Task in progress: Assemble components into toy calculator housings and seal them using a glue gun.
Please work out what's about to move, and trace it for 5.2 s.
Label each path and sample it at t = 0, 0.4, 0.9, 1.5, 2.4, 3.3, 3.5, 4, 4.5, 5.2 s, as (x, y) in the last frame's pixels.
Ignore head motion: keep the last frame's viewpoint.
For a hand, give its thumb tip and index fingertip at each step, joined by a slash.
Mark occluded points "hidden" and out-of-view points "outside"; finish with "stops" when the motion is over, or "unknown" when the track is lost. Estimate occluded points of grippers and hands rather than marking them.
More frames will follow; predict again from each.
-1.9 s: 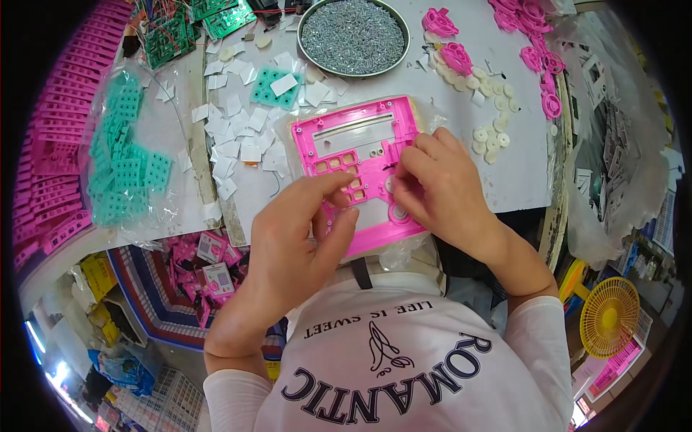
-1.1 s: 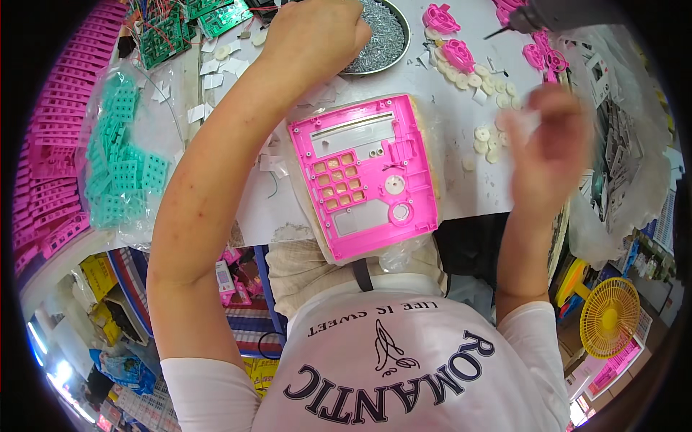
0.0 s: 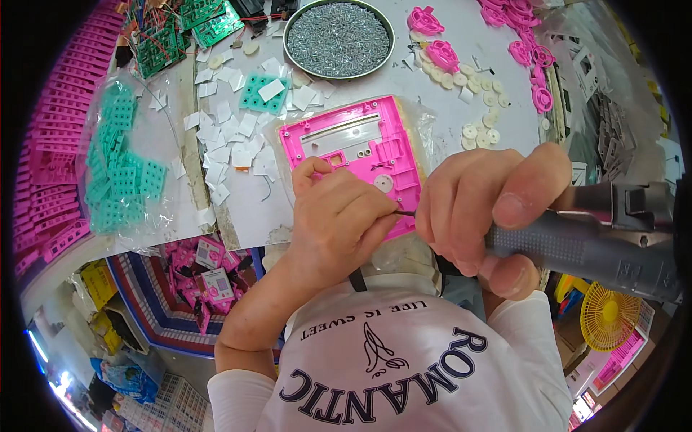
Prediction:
gray electric screwdriver: (573, 240) (587, 197) (576, 183) (509, 205) (535, 12) hidden hidden outside stops
teal rubber keypad: hidden hidden hidden hidden hidden (342, 310) (313, 230) (296, 187) (309, 175) (311, 199)
left hand: (389, 217)/(388, 205) (380, 233)/(382, 193) (369, 228)/(381, 194) (372, 226)/(379, 204) (130, 112)/(119, 121) (326, 243)/(354, 246) (269, 231)/(285, 211) (265, 226)/(276, 206) (233, 86)/(234, 81) (224, 9)/(180, 20)
right hand: (513, 297)/(522, 192) (560, 256)/(551, 159) (528, 237)/(515, 135) (392, 209)/(399, 175) (476, 13)/outside (383, 260)/(367, 245) (351, 213)/(336, 195) (346, 188)/(324, 151) (350, 271)/(320, 192) (369, 257)/(353, 216)

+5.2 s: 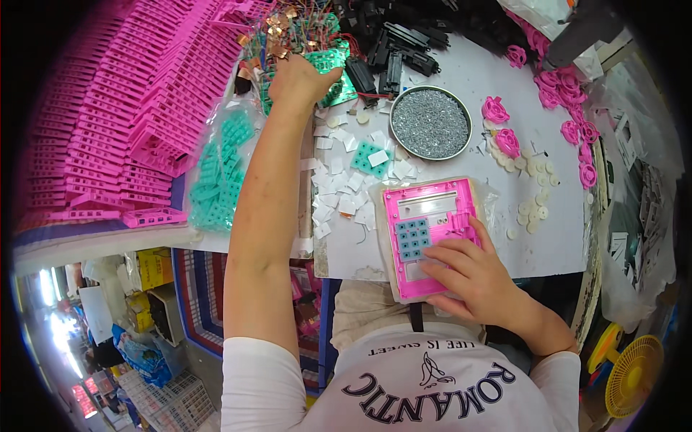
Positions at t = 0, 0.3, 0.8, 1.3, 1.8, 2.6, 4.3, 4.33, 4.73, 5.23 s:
brown-backed circuit board with wires: hidden hidden (236, 84) (177, 89) (362, 220) (292, 215) (305, 236) (306, 237) (308, 248) (283, 251)
left hand: (336, 72)/(295, 71) (290, 98)/(254, 92) (204, 74)/(208, 78) (154, 113)/(191, 74) (326, 232)/(329, 213) (268, 213)/(293, 220) (278, 244)/(283, 215) (280, 248)/(284, 217) (284, 260)/(280, 232) (258, 242)/(284, 229)
right hand: (432, 302)/(427, 267) (438, 302)/(432, 277) (428, 296)/(420, 276) (416, 290)/(407, 269) (386, 209)/(385, 203) (376, 223)/(370, 207) (336, 207)/(336, 221) (336, 213)/(337, 227) (350, 237)/(361, 251) (378, 348)/(376, 294)

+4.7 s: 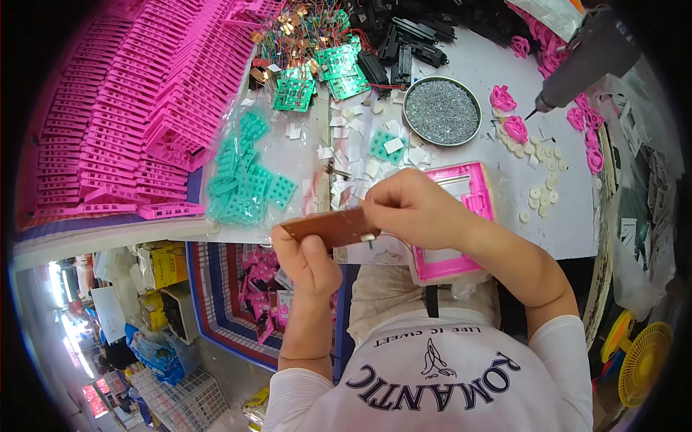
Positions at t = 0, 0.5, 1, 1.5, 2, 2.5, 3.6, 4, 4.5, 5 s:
gray electric screwdriver: (589, 59) (589, 59) (589, 59) (589, 59) (589, 59) (589, 59) (589, 59) (567, 62) (575, 193) (565, 173)
brown-backed circuit board with wires: (330, 228) (304, 232) (350, 244) (459, 248) (433, 226) (433, 220) (430, 224) (438, 218) stops
left hand: (307, 238)/(302, 214) (280, 223)/(306, 211) (329, 233)/(351, 225) (436, 317)/(433, 255) (422, 333)/(424, 268) (427, 287)/(426, 241) (435, 100)/(423, 99) (448, 156)/(440, 153) (453, 230)/(451, 221) (420, 113)/(415, 107)
right hand: (370, 217)/(381, 231) (401, 320)/(399, 261) (524, 312)/(510, 273) (459, 244)/(456, 225) (435, 220)/(426, 198) (444, 225)/(439, 183) (440, 265)/(439, 227) (586, 46)/(564, 9) (532, 217)/(518, 178) (541, 195)/(525, 161)

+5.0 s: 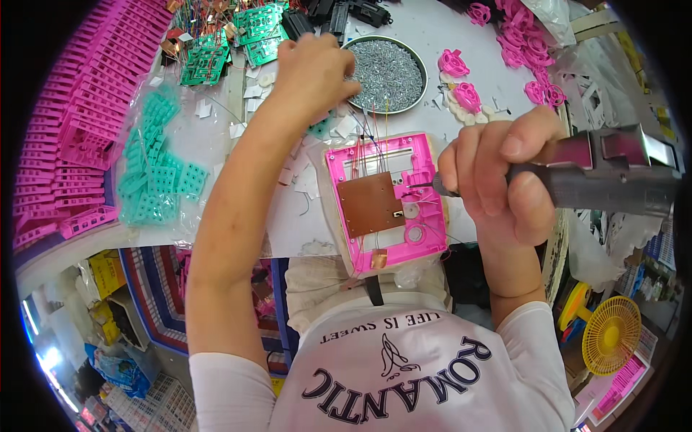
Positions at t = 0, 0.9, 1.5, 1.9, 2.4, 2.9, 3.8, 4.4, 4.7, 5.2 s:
gray electric screwdriver: (578, 175) (530, 174) (550, 173) (546, 249) (531, 243) (504, 243) (518, 264) (487, 182) (481, 192) (548, 85)
left hand: (357, 76)/(351, 69) (371, 226)/(368, 224) (376, 226)/(373, 217) (368, 232)/(369, 229) (367, 231)/(364, 234) (343, 223)/(323, 229) (363, 234)/(354, 233) (353, 253)/(324, 233) (365, 277)/(348, 266) (358, 246)/(360, 233)
right hand: (540, 198)/(515, 146) (412, 187)/(415, 163) (442, 198)/(445, 156) (447, 304)/(442, 235) (406, 288)/(417, 224) (380, 266)/(395, 235) (398, 321)/(399, 253) (329, 214)/(352, 188) (328, 218)/(347, 196) (482, 132)/(506, 42)

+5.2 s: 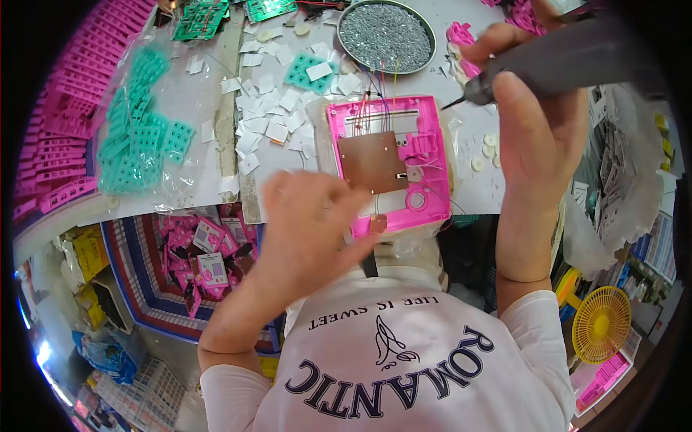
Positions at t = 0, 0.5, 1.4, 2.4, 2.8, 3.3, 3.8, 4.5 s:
gray electric screwdriver: (562, 59) hidden hidden hidden hidden (513, 41) stops
left hand: (355, 211)/(360, 195) (359, 215)/(372, 204) (354, 197)/(354, 193) (348, 204)/(350, 196) (364, 204)/(365, 197) (364, 201)/(367, 193) (356, 210)/(368, 194) (356, 213)/(367, 201)
right hand: (505, 86)/(528, 9) (383, 207)/(368, 191) (374, 199)/(375, 189) (374, 197)/(375, 181) (383, 213)/(381, 194) (386, 225)/(379, 215) (390, 225)/(377, 215) (388, 229)/(373, 213)

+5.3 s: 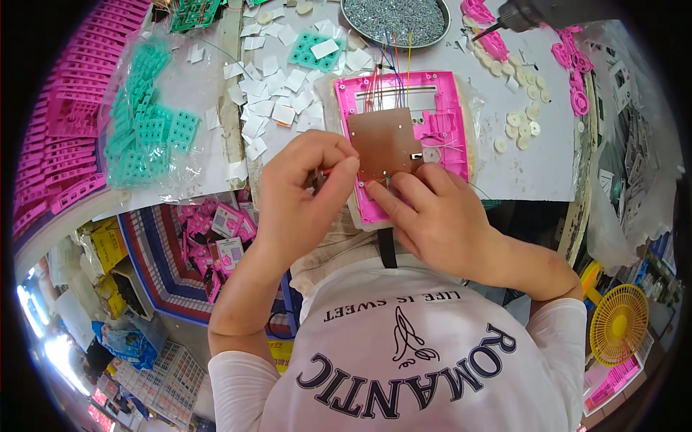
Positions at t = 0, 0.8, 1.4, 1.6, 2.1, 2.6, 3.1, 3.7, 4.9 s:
left hand: (342, 165)/(344, 177) (363, 175)/(360, 156) (361, 195)/(371, 177) (368, 232)/(378, 198) (362, 229)/(378, 197) (422, 251)/(442, 211) (419, 247)/(440, 209) (383, 84)/(374, 73) (395, 115)/(399, 107)
right hand: (405, 226)/(378, 187) (410, 229)/(385, 191) (450, 187)/(452, 170) (454, 206)/(456, 194) (447, 215)/(450, 207) (461, 218)/(460, 200) (419, 110)/(434, 107) (407, 149)/(384, 135) (430, 163)/(428, 155)

